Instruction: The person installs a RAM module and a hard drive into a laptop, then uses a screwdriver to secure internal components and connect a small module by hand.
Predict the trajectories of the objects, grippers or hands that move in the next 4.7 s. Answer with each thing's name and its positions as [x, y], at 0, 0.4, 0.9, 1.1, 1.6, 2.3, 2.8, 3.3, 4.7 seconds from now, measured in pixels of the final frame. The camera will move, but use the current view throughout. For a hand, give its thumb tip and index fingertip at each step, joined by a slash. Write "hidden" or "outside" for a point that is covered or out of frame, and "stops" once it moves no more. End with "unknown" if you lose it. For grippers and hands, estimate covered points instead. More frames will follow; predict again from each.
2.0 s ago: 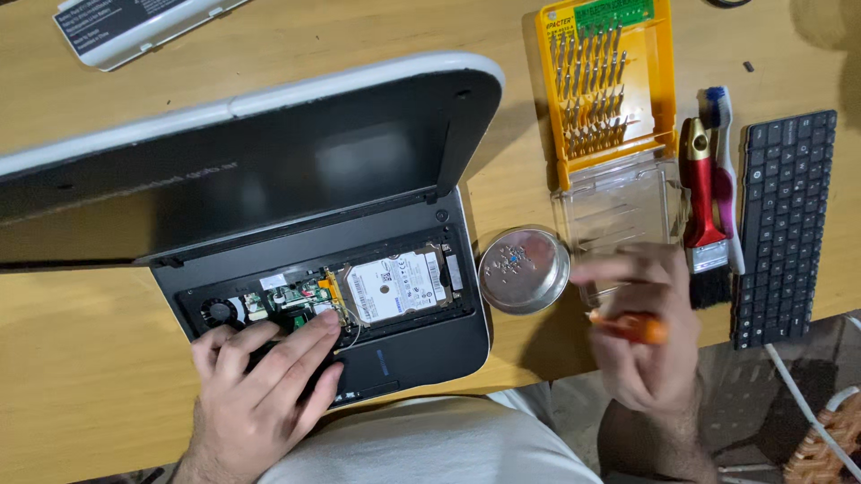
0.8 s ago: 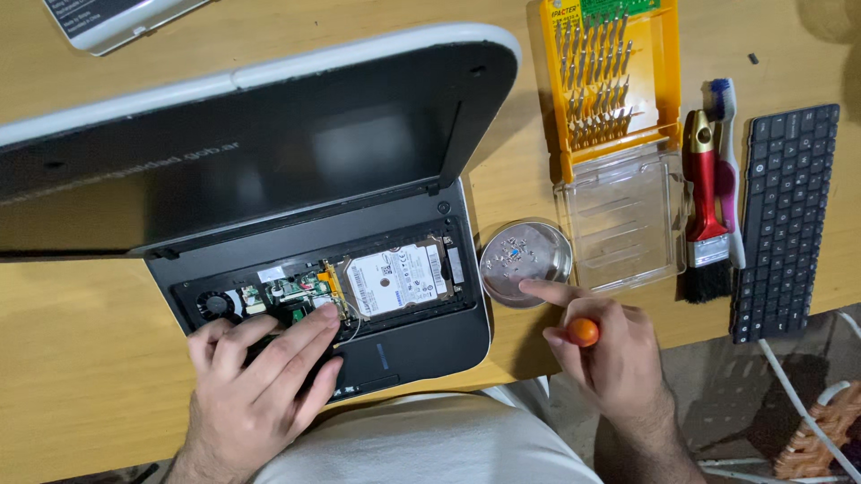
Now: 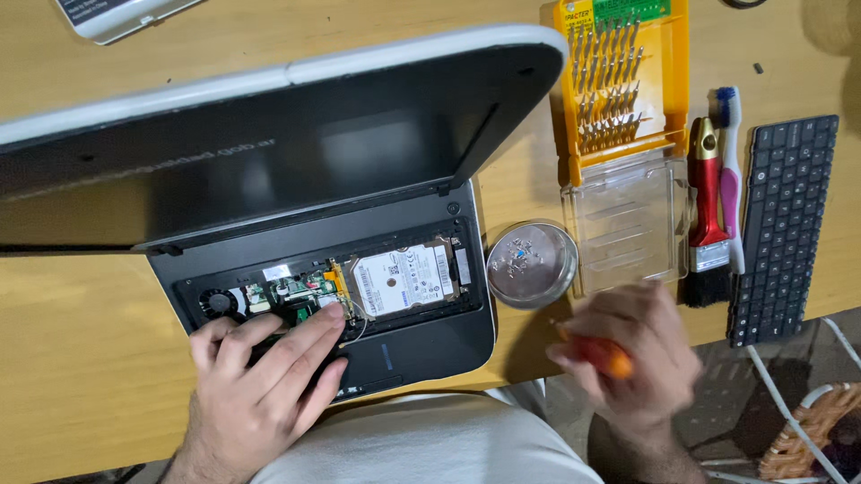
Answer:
orange-red screwdriver: [596, 352] [579, 310] [571, 307] [593, 309] [450, 319] [408, 303] [402, 310] [407, 324] [403, 341]
left hand: [344, 352]/[338, 321] [347, 353]/[339, 319] [346, 353]/[339, 319] [345, 355]/[338, 321] [335, 353]/[323, 326] [332, 356]/[320, 326] [334, 355]/[329, 330] stops
right hand: [555, 351]/[574, 326] [561, 299]/[580, 296] [546, 292]/[568, 286] [578, 302]/[597, 294] [431, 328]/[450, 300] [382, 315]/[419, 289] [378, 324]/[406, 299] [383, 332]/[411, 315] [375, 340]/[401, 335]

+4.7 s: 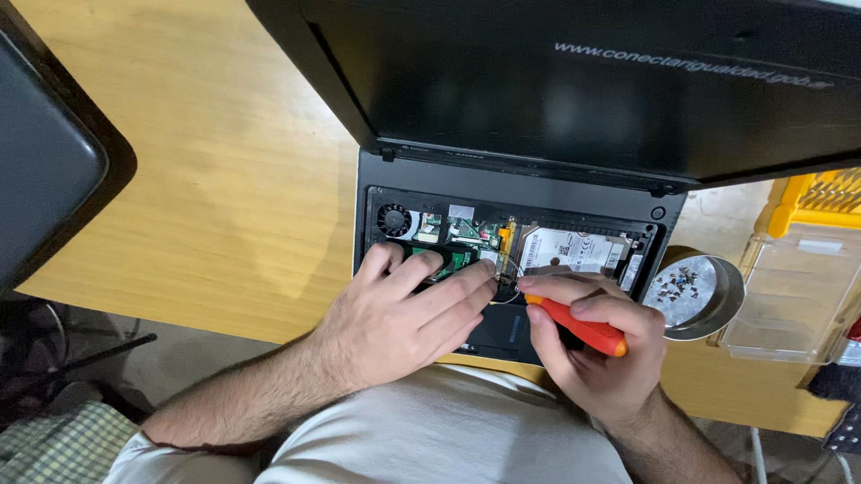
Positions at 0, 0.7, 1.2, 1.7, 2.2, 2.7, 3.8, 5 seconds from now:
orange-red screwdriver: [570, 321] [578, 323] [583, 325] [573, 318] [560, 317] [545, 321] [534, 319] [532, 327]
right hand: [530, 310]/[577, 316] [535, 314]/[593, 315] [539, 314]/[606, 317] [547, 320]/[624, 332] [531, 309]/[601, 331] [519, 311]/[568, 319] [529, 311]/[562, 347] [513, 327]/[553, 351]

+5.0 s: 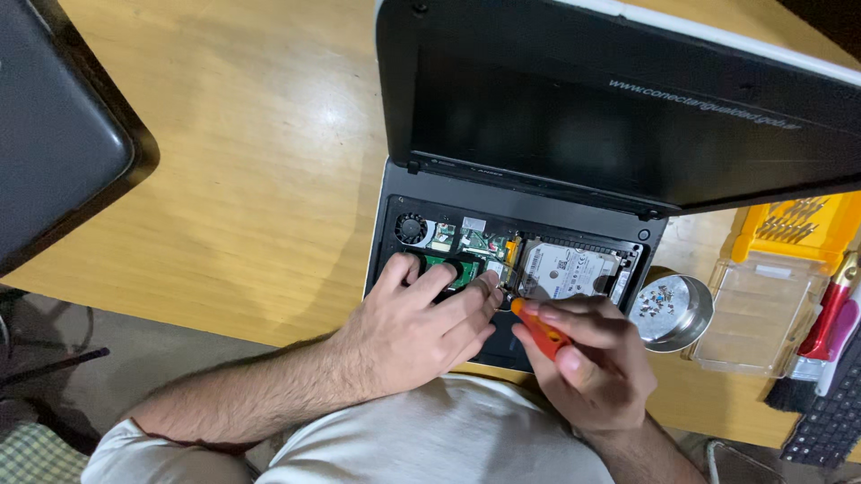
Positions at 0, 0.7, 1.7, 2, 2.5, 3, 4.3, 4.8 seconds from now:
orange-red screwdriver: [541, 328] [542, 327] [535, 251] [541, 269] [523, 277] [527, 271] [526, 265] [522, 265]
thin gray antenna wire: [519, 287] [519, 287] [519, 287] [519, 287] [501, 301] [505, 291] stops
left hand: [498, 321]/[496, 293] [498, 320]/[494, 297] [493, 326]/[498, 292] [491, 327]/[489, 290] [490, 308]/[485, 295] [491, 288]/[493, 292] [494, 302]/[480, 300] [492, 300]/[496, 289]
right hand: [518, 331]/[566, 345] [528, 334]/[569, 337] [546, 263]/[544, 238] [511, 327]/[516, 311] [513, 299]/[527, 306] [519, 302]/[523, 295] [515, 289]/[533, 296] [511, 289]/[522, 288]

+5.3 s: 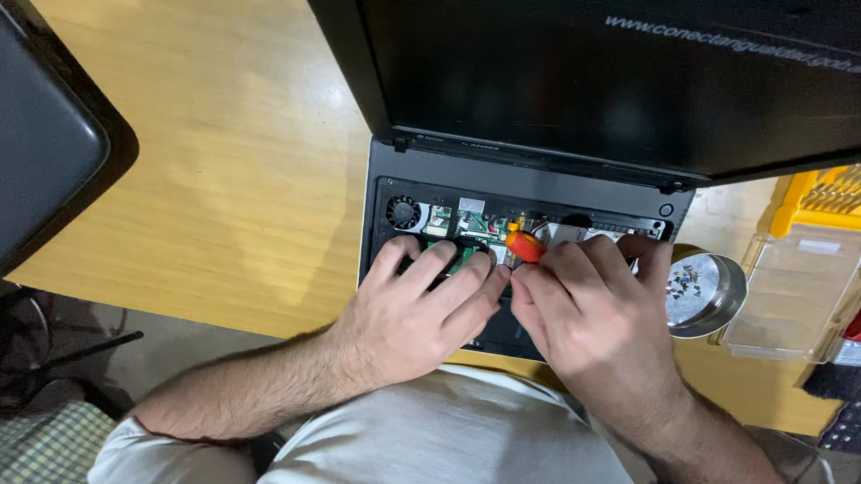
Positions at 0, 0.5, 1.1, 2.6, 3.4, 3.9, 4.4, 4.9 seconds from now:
orange-red screwdriver: [530, 250] [542, 251] [659, 297] [769, 441] [858, 377] outside [815, 349] [810, 344]
thin gray antenna wire: [511, 269] [543, 259] stops
left hand: [496, 287]/[500, 273] [489, 300]/[493, 268] [482, 340]/[467, 302] unknown
right hand: [518, 273]/[533, 275] [534, 278]/[548, 288] [670, 324]/[673, 294] [748, 438]/[707, 422] [806, 352]/outside [835, 344]/outside [781, 333]/outside [771, 329]/outside

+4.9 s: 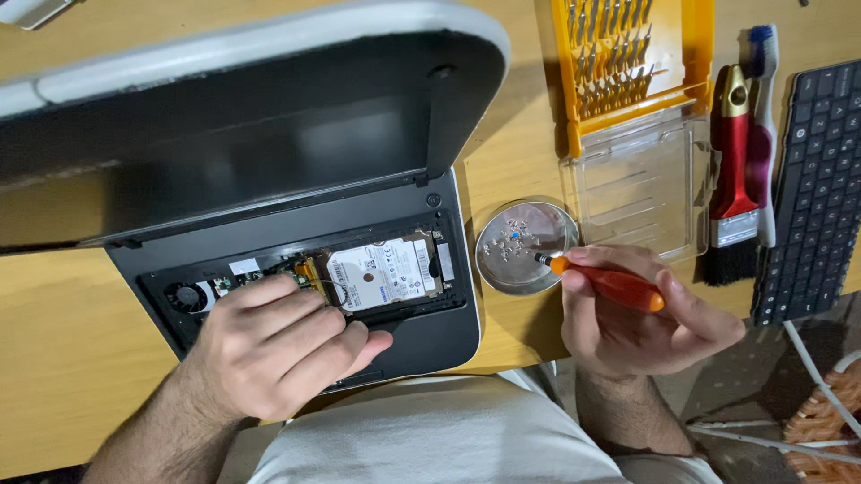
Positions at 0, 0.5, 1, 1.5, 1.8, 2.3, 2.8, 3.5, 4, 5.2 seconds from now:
orange-red screwdriver: [603, 281] [602, 284] [609, 312] [341, 291] [330, 298] [324, 298] [326, 291] [443, 245] [395, 288] [401, 312]
left hand: [393, 331]/[343, 339] [393, 332]/[343, 342] [356, 324]/[303, 342] [317, 329]/[277, 300] [326, 321]/[286, 297] [327, 310]/[291, 293] [340, 313]/[304, 274] [323, 310]/[313, 285] [323, 313]/[325, 299] [328, 309]/[304, 277]
right hand: [576, 272]/[670, 293] [575, 273]/[671, 298] [575, 325]/[685, 311] [343, 298]/[363, 295] [337, 298]/[328, 295] [338, 295]/[306, 299] [340, 282]/[320, 296] [439, 256]/[519, 205] [390, 303]/[450, 245] [388, 289]/[436, 309]

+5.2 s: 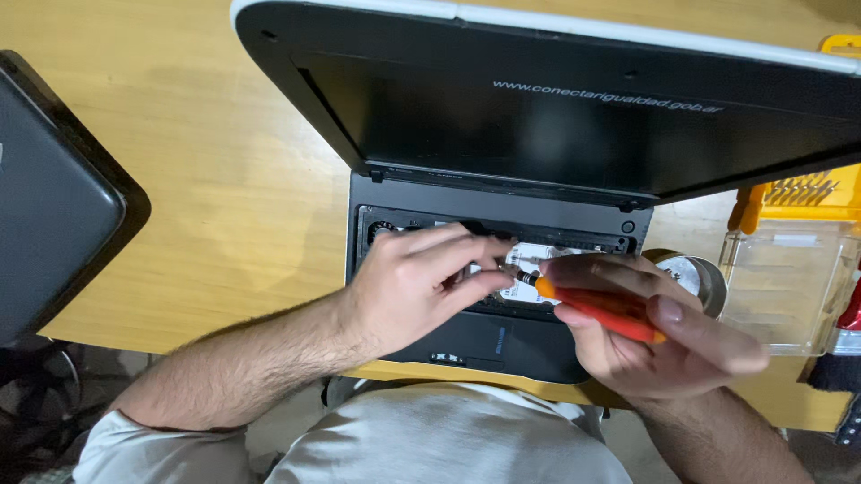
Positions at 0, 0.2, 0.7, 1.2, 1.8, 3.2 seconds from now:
orange-red screwdriver: [592, 302] [583, 284] [546, 269] [541, 266] [525, 265] [515, 253]
left hand: [507, 282]/[500, 249] [492, 272]/[468, 259] [498, 297]/[487, 265] [503, 306]/[487, 250] stops
right hand: [569, 282]/[651, 305] [549, 290]/[653, 284] [525, 282]/[592, 284] [518, 268]/[575, 262] [515, 277]/[537, 272] [508, 258]/[537, 265]

